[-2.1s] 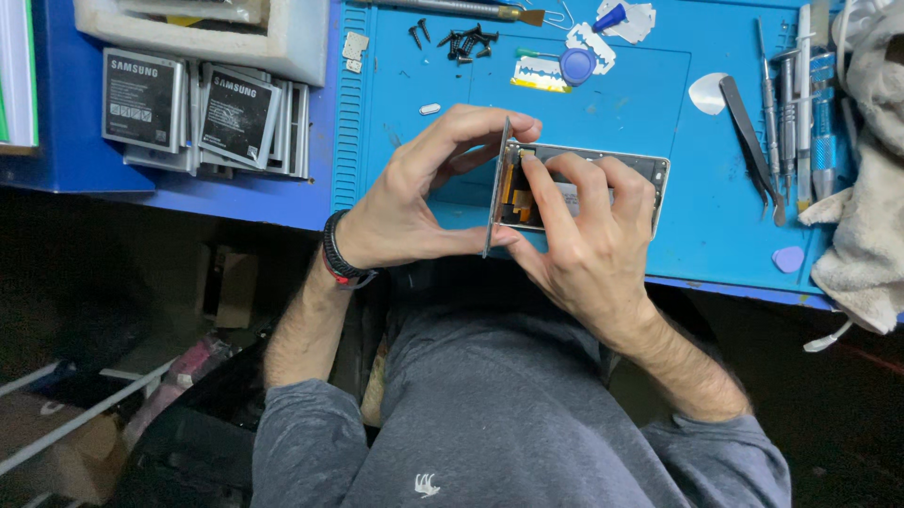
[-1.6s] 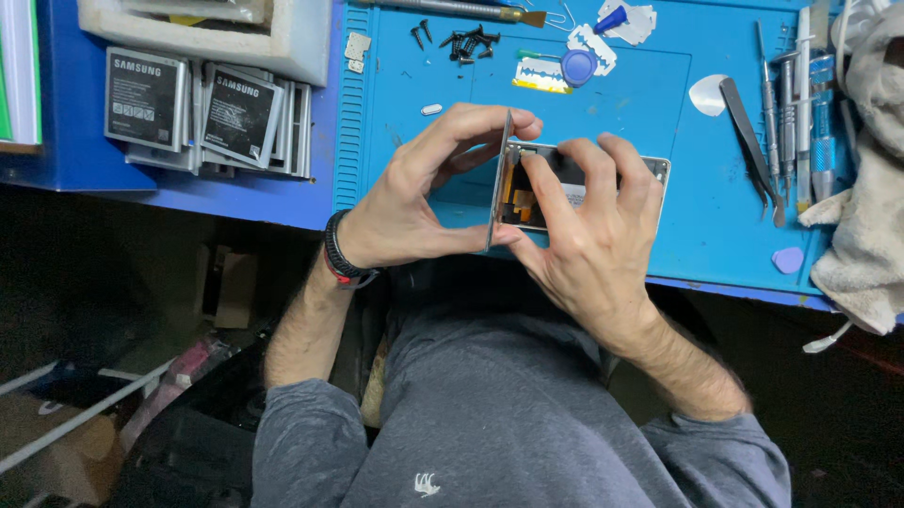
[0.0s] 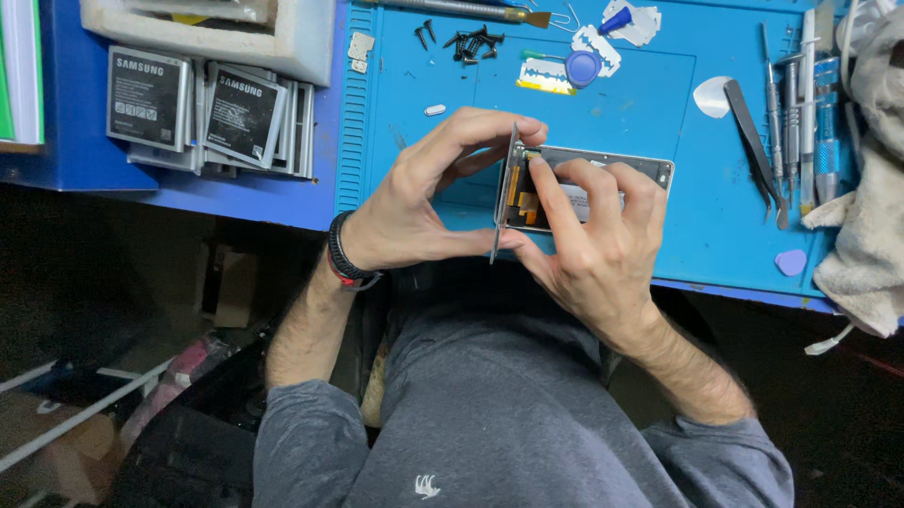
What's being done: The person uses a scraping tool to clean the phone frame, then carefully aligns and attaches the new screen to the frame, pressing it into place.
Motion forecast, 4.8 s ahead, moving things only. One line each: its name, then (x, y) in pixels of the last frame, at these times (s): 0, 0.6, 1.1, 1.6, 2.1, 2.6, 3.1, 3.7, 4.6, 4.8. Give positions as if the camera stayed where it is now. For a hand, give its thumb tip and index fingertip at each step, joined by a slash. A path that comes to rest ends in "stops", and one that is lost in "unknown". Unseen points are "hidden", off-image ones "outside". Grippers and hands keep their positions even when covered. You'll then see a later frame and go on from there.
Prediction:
phone screen with orange flex cable: (506, 190) (505, 189) (506, 189) (505, 184) (509, 182) (512, 183) (526, 189) (522, 182) (548, 172) (545, 170)
left hand: (518, 244)/(526, 132) (518, 241)/(525, 132) (518, 241)/(527, 132) (518, 239)/(524, 130) (519, 238)/(526, 125) (520, 240)/(528, 125) (515, 242)/(533, 126) (526, 249)/(533, 120) (363, 129)/(353, 63) (383, 96)/(373, 87)
right hand: (503, 236)/(539, 161) (502, 237)/(536, 159) (502, 237)/(536, 159) (497, 234)/(536, 155) (489, 224)/(534, 156) (493, 216)/(535, 157) (487, 229)/(540, 157) (486, 255)/(528, 157) (527, 238)/(573, 82) (525, 235)/(570, 83)

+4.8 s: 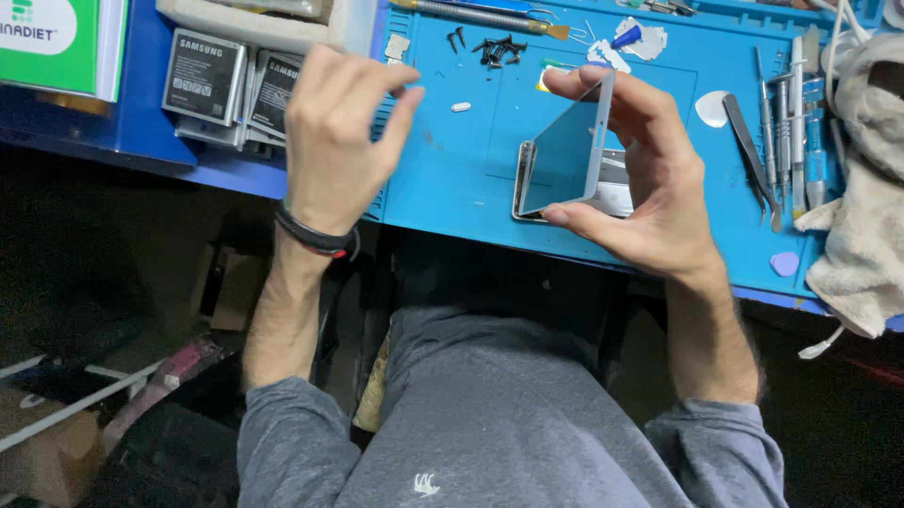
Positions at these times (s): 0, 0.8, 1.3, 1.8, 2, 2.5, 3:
phone screen with orange flex cable: (568, 151) (568, 152) (565, 152) (558, 142) (555, 149) (546, 151) (556, 157)
left hand: (420, 87)/(413, 78) (530, 91)/(526, 90) (516, 98)/(548, 56) (558, 232)/(518, 42) (551, 237)/(553, 91) (556, 233)/(560, 100) (556, 239)/(561, 109)
right hand: (547, 211)/(594, 73) (545, 217)/(595, 74) (542, 220)/(588, 76) (574, 240)/(614, 67) (679, 116)/(692, 72) (556, 105)/(562, 100) (665, 75)/(676, 77)

